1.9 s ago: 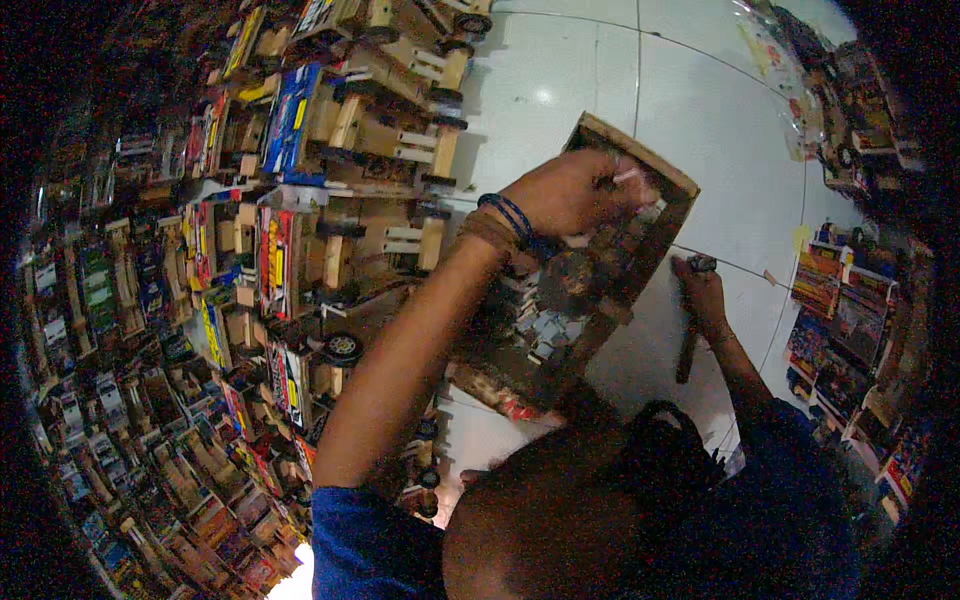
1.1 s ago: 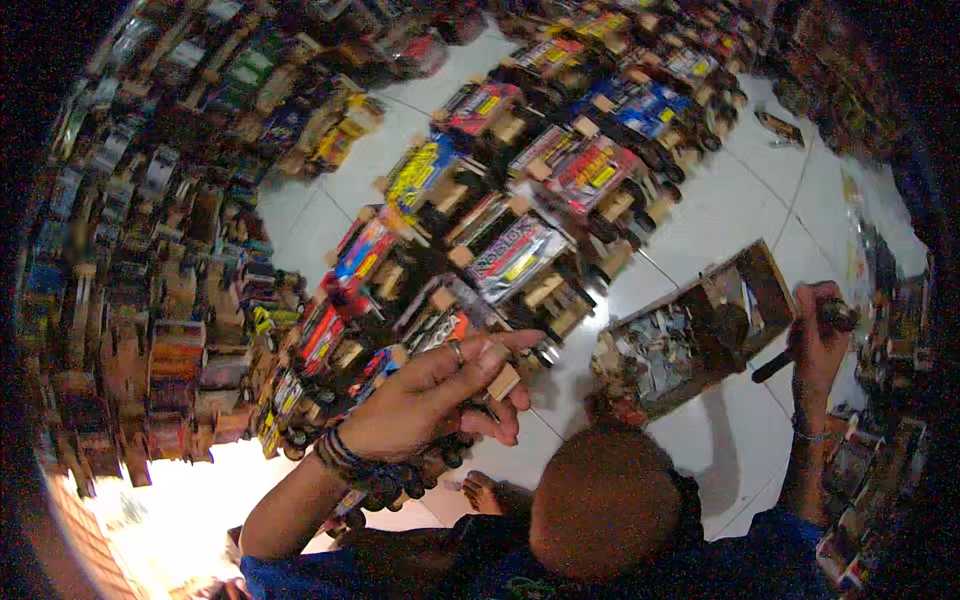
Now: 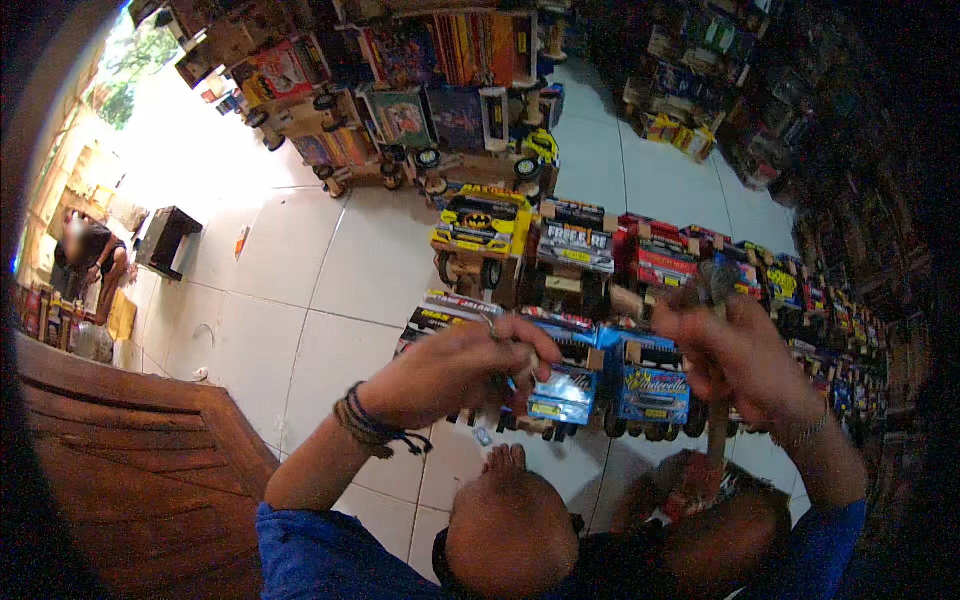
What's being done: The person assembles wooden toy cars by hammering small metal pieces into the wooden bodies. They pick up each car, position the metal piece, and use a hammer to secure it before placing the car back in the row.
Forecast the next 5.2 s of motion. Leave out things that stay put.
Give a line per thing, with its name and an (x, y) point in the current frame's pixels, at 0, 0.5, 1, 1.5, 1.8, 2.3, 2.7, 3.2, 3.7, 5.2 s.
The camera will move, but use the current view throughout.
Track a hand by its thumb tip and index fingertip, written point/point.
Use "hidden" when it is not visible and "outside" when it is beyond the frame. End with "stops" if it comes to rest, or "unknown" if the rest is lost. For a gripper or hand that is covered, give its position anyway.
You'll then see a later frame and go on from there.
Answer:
hammer with wooden handle: (717, 382) (560, 405) (635, 478) (612, 430) (564, 386) (496, 359) (492, 339) (483, 348) (507, 326) (546, 234)
small tan wooden tile: (523, 369) (447, 297) (402, 328) (413, 326) (420, 326) (423, 323) (424, 322) (425, 323) (426, 323) (461, 200)
small shiny metal piece: (596, 352) (473, 312) (407, 315) (417, 308) (421, 305) (424, 306) hidden hidden hidden hidden
left hand: (536, 347)/(553, 356) (439, 309)/(451, 295) (390, 326)/(398, 320) (405, 319)/(414, 324) (413, 317)/(420, 323) (416, 316)/(421, 323) (416, 315)/(421, 322) (417, 317)/(423, 323) (419, 319)/(426, 322) (455, 190)/(459, 188)
right hand: (655, 323)/(659, 334) (486, 319)/(495, 347) (666, 410)/(664, 403) (567, 468)/(581, 419) (567, 431)/(572, 375) (533, 405)/(509, 342) (529, 395)/(492, 333) (532, 398)/(490, 341) (537, 388)/(495, 334) (570, 277)/(562, 222)

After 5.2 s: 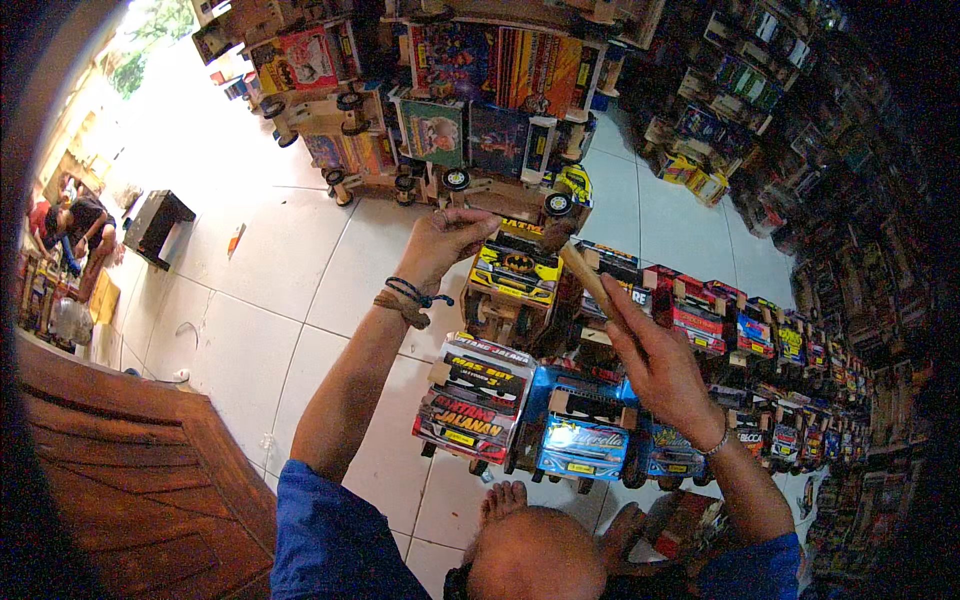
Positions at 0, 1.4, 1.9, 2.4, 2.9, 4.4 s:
hammer with wooden handle: (594, 288) (570, 282) (558, 247) (560, 237) (703, 216) (753, 513)
left hand: (491, 222)/(492, 219) (493, 220)/(494, 225) (491, 225)/(493, 224) (493, 222)/(493, 224) (472, 213)/(473, 205) (683, 511)/(685, 512)
right hand: (614, 335)/(612, 277) (591, 322)/(586, 271) (582, 297)/(575, 242) (585, 297)/(578, 239) (727, 281)/(735, 211) (746, 532)/(753, 525)

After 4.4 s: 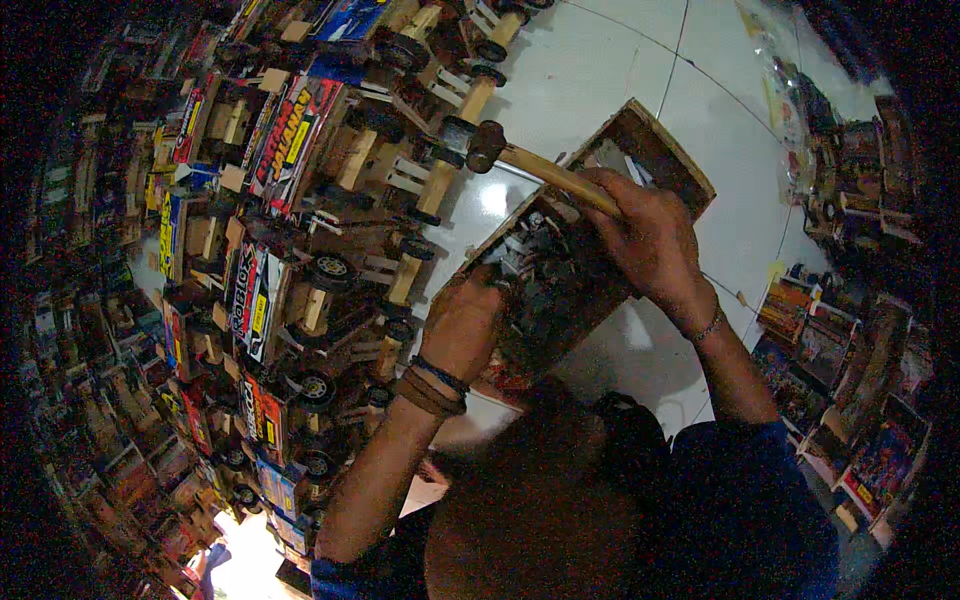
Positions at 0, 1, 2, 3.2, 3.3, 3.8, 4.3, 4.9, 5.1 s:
hammer with wooden handle: (562, 180) (663, 160) (667, 155) stops
small square metal plate: hidden hidden hidden hidden hidden (531, 285) (522, 273) (488, 277) (499, 282)
left hand: (490, 313)/(498, 303) (531, 325)/(529, 305) (502, 289)/(507, 272) (516, 296)/(518, 277) (525, 301)/(531, 275) (522, 307)/(532, 271) (502, 281)/(518, 248) (489, 284)/(493, 269) (491, 288)/(484, 296)
right hand: (596, 211)/(592, 186) (676, 193)/(686, 162) stops

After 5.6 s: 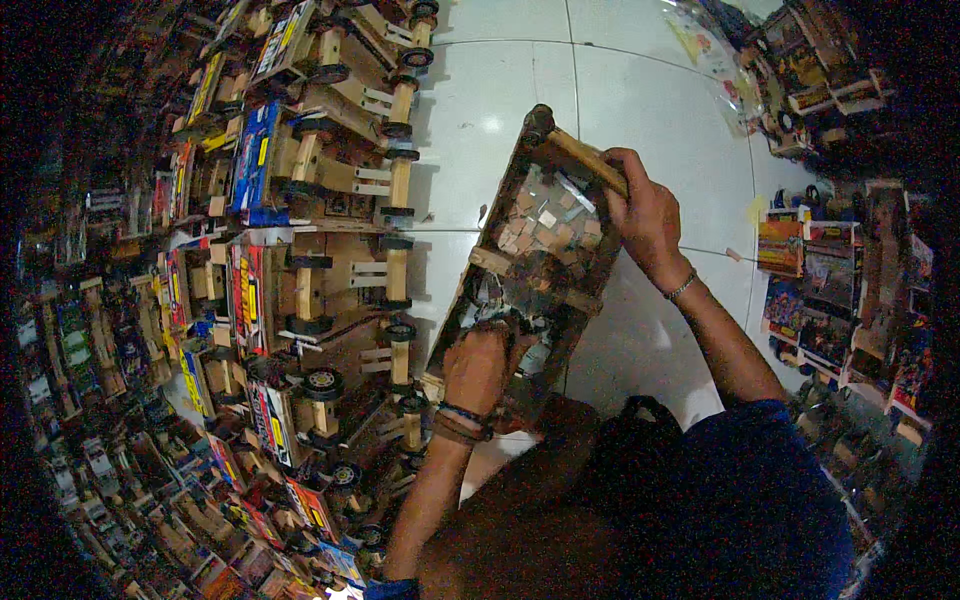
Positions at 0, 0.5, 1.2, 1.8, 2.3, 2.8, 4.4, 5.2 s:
hammer with wooden handle: (591, 162) (591, 158) (600, 154) (600, 152) (601, 151) (600, 152) (646, 106) (242, 542)
left hand: (519, 350)/(501, 338) (520, 346)/(524, 324) (492, 330)/(483, 302) (495, 348)/(481, 327) (497, 328)/(499, 319) (495, 326)/(494, 319) (257, 562)/(252, 542) (288, 554)/(287, 543)
right hand: (611, 189)/(611, 158) (605, 186)/(609, 155) (614, 185)/(614, 153) (617, 183)/(615, 150) (614, 180)/(615, 149) (611, 178)/(612, 150) (657, 145)/(655, 120) (278, 559)/(260, 532)

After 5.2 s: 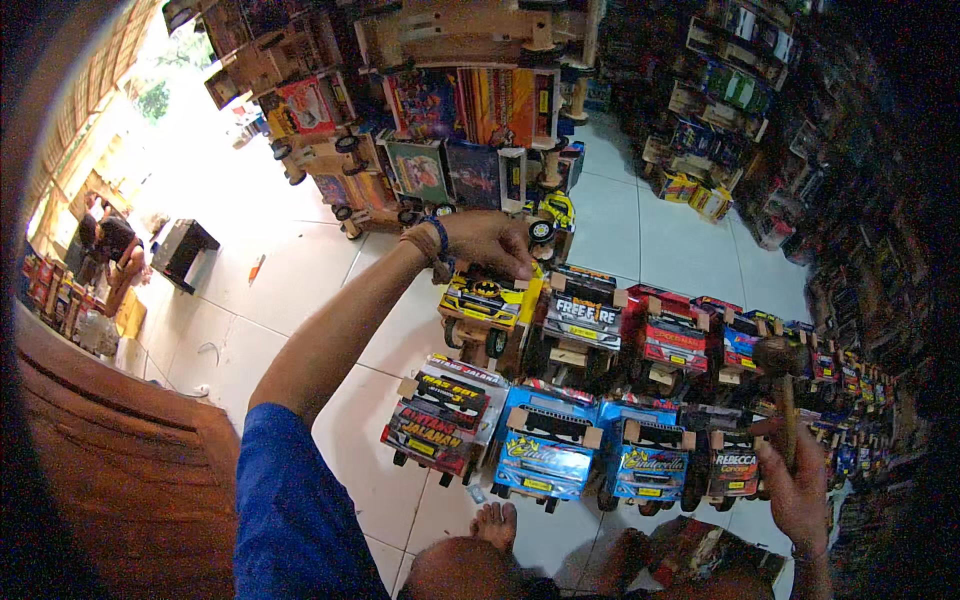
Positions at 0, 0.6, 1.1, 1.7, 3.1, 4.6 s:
hammer with wooden handle: (787, 420) (635, 338) (556, 291) (547, 291) (558, 256) (768, 554)
left hand: (526, 277)/(523, 273) (532, 281)/(529, 278) (525, 278)/(528, 275) (518, 273)/(528, 271) (532, 277)/(532, 271) (677, 547)/(698, 544)
right hand: (764, 452)/(766, 425) (636, 369)/(643, 345) (587, 341)/(568, 285) (580, 336)/(559, 284) (578, 323)/(566, 252) (761, 562)/(784, 545)

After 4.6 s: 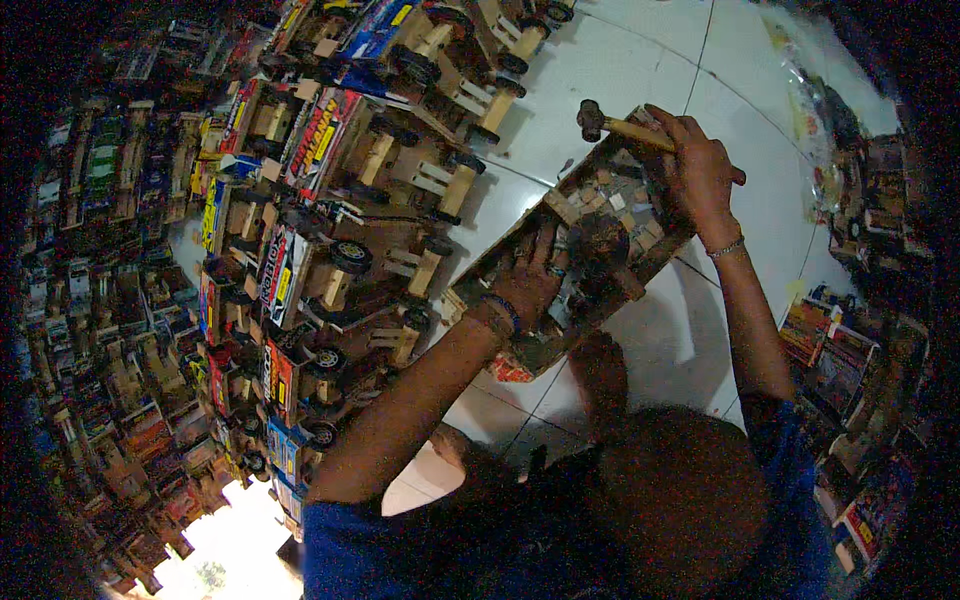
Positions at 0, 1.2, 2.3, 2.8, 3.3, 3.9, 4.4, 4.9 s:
hammer with wooden handle: (653, 139) (651, 142) (650, 139) (653, 132) (650, 133) (651, 134) (647, 139) (686, 126)
left hand: (544, 292)/(561, 255) (589, 337)/(600, 302) (553, 291)/(555, 281) (557, 259)/(556, 258) (550, 265)/(551, 265) (553, 263)/(557, 266) (554, 267)/(551, 255) (533, 295)/(535, 276)
right hand: (665, 153)/(650, 105) (674, 155)/(650, 106) (668, 152)/(650, 106) (676, 149)/(654, 103) (673, 150)/(652, 103) (675, 153)/(653, 107) (664, 149)/(649, 106) (686, 144)/(679, 109)

